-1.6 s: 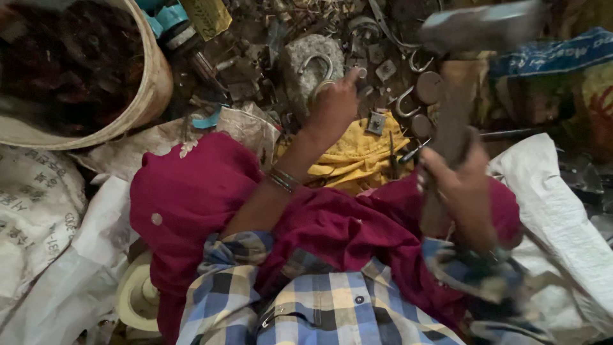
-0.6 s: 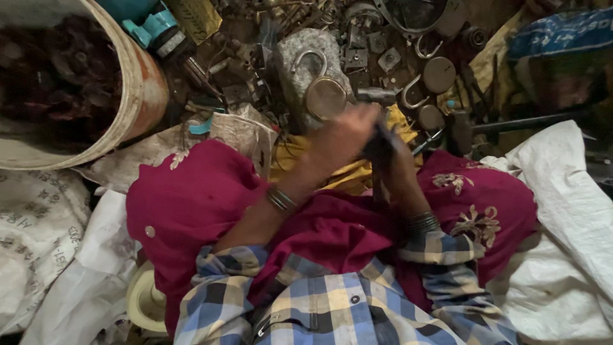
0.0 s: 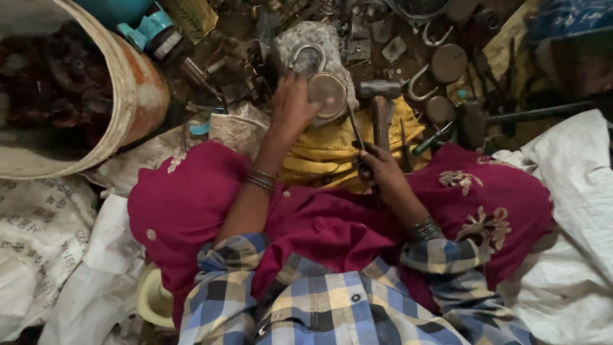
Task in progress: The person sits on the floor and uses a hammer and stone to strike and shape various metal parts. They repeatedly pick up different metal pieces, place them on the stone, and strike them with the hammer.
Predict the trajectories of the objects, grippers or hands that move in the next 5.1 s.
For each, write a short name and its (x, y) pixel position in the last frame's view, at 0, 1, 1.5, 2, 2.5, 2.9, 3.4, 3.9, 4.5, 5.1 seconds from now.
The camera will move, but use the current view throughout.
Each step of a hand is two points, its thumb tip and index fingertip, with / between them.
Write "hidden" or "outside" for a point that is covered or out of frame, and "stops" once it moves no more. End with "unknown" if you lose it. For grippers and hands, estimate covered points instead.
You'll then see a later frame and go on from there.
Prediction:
round brass padlock: (324, 90) (306, 89) (301, 91) (306, 97) (310, 100) (309, 95) (314, 100) (315, 105) (318, 102) (317, 96)
curved dark metal prying rod: (356, 132) (350, 133) (327, 114) (341, 118) (348, 120) (333, 109) (336, 126) (368, 123) (451, 143) (342, 147)
left hand: (332, 105)/(308, 69) (316, 121)/(295, 65) (313, 120)/(295, 67) (307, 116)/(298, 64) (304, 108)/(305, 67) (312, 116)/(307, 70) (315, 119)/(309, 72) stops
right hand: (362, 153)/(356, 149) (349, 155)/(345, 154) (335, 139)/(335, 130) (338, 139)/(343, 127) (347, 140)/(348, 140) (337, 136)/(338, 136) (329, 140)/(327, 145) (359, 142)/(348, 148) (409, 149)/(390, 148) (343, 145)/(336, 157)

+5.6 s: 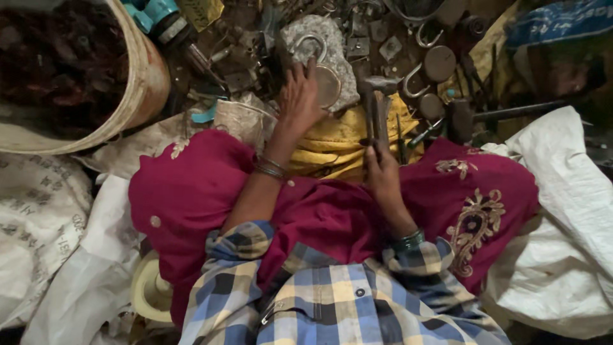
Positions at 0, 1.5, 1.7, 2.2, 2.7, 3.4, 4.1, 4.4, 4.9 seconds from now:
round brass padlock: (320, 81) (323, 85) (321, 80) (321, 83) (321, 86) (340, 77) (354, 90) (359, 99) (355, 108)
curved dark metal prying rod: (370, 120) (365, 107) (365, 102) (358, 106) (388, 91) (380, 97) (404, 95) (406, 104) (406, 104)
left hand: (322, 111)/(311, 57) (328, 113)/(316, 63) (324, 109)/(312, 60) (327, 117)/(311, 57) (323, 94)/(297, 71) (343, 92)/(332, 60) (350, 108)/(348, 79) (353, 121)/(358, 102) (336, 100)/(339, 76)
right hand: (368, 147)/(363, 142) (382, 142)/(376, 128) (391, 143)/(382, 118) (383, 139)/(378, 125) (401, 120)/(405, 102) (397, 121)/(402, 106) (407, 115)/(412, 93) (366, 117)/(354, 116) (363, 119)/(356, 117)

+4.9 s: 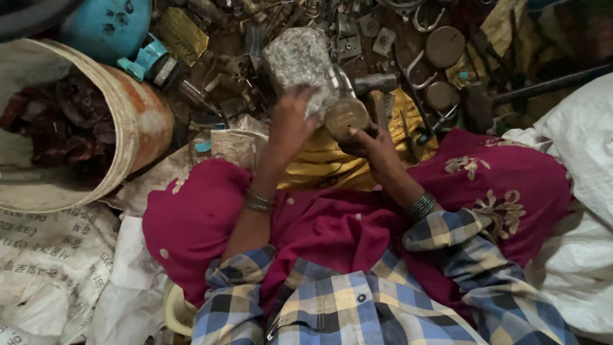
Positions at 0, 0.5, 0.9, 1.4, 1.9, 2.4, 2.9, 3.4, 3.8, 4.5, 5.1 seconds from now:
wooden-handled hammer: (377, 107) (377, 107) (377, 107) (377, 107) (377, 107) (365, 117) (372, 114) (378, 117) (417, 81) (564, 181) (445, 105)
round brass padlock: (346, 115) (331, 122) (319, 140) (315, 118) (315, 110) (321, 102) (321, 100) (301, 90) (318, 93) stops
left hand: (321, 112)/(319, 87) (310, 91)/(299, 70) (298, 127)/(289, 109) (305, 129)/(299, 102) (307, 116)/(299, 97) (298, 113)/(306, 84) (309, 116)/(296, 100) (304, 111)/(285, 93) (313, 117)/(300, 94) (315, 115)/(300, 101) (310, 115)/(303, 103)
right hand: (354, 128)/(351, 123) (341, 146)/(344, 129) (333, 159)/(336, 130) (337, 129)/(333, 102) (379, 147)/(393, 123) (368, 138)/(369, 133) (376, 113)/(363, 125) (370, 132)/(368, 137) (376, 149)/(398, 129) (459, 185)/(499, 165) (388, 184)/(411, 161)

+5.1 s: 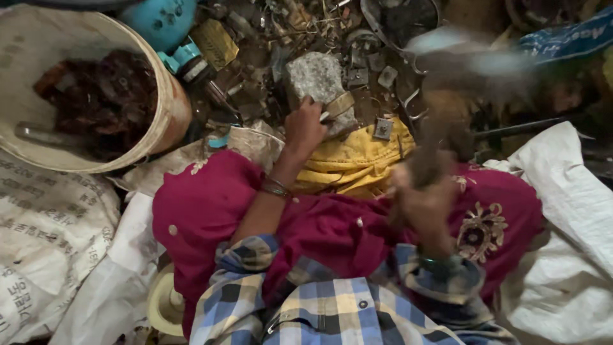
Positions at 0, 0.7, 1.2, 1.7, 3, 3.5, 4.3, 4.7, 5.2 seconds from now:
wooden-handled hammer: (448, 105) (437, 116) (439, 108) (557, 156) (378, 140) (384, 132) (394, 110) (452, 104) (461, 87)
round brass padlock: (337, 106) (337, 108) (338, 107) (339, 106) (327, 99) (327, 105) (331, 105) stops
left hand: (327, 122)/(323, 111) (331, 123)/(321, 108) (332, 125)/(323, 110) (328, 122)/(322, 106) (322, 114)/(311, 94) (313, 117)/(310, 105) (316, 120)/(315, 106) (322, 124)/(316, 106) (327, 121)/(321, 99)
right hand: (399, 168)/(417, 152) (400, 170)/(404, 167) (365, 166)/(374, 149) (442, 154)/(450, 148) (371, 160)/(369, 164) (371, 163)/(375, 158) (382, 148)/(386, 141) (441, 110)/(434, 122) (465, 119)/(477, 118)

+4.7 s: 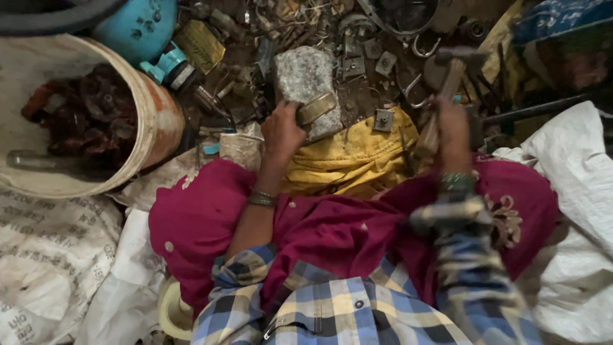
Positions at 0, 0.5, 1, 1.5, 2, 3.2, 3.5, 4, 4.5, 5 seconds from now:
wooden-handled hammer: (448, 88) (460, 65) stops
round brass padlock: (316, 108) (317, 105) (309, 105) (305, 103) (309, 102) (305, 85) (274, 72) (255, 65) (263, 66) (319, 91)
grey speckled stone block: (307, 86) (307, 86) (307, 86) (307, 86) (312, 85) (331, 83) (323, 77) (331, 83) (334, 91) (328, 90)
small square metal plate: (383, 120) (383, 120) (383, 118) (414, 57) (389, 52) stops
left hand: (306, 123)/(299, 105) (312, 120)/(302, 97) (311, 121)/(294, 97) (308, 118)/(299, 100) (312, 116)/(302, 93) (312, 91)/(298, 87) (284, 78)/(261, 75) (267, 72)/(247, 73) (273, 70)/(253, 70) (318, 103)/(302, 82)
right hand: (439, 93)/(432, 106) (467, 99)/(482, 97) (377, 131)/(374, 111) (399, 83)/(404, 56) (330, 146)/(348, 108) (368, 97)/(367, 66) (322, 111)/(331, 61) (283, 98)/(294, 43) (294, 120)/(287, 70) (354, 118)/(353, 88)

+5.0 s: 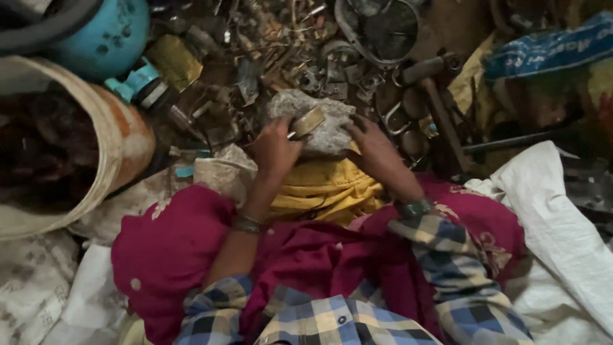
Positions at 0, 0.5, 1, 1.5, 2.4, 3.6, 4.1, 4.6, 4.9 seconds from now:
round brass padlock: (306, 123) (304, 115) (282, 102) (283, 98) (265, 83) (273, 86) (273, 88) (267, 87) (268, 90)
left hand: (305, 135)/(289, 113) (297, 129)/(281, 109) (281, 112)/(268, 113) (266, 107)/(252, 93) (260, 98)/(234, 81) (291, 115)/(275, 94) stops
right hand: (342, 153)/(342, 123) (336, 167)/(328, 133) (343, 159)/(328, 131) (340, 159)/(329, 133) (339, 158)/(329, 133) (328, 159)/(326, 134) (332, 77)/(327, 68) (258, 12)/outside (263, 9)/outside

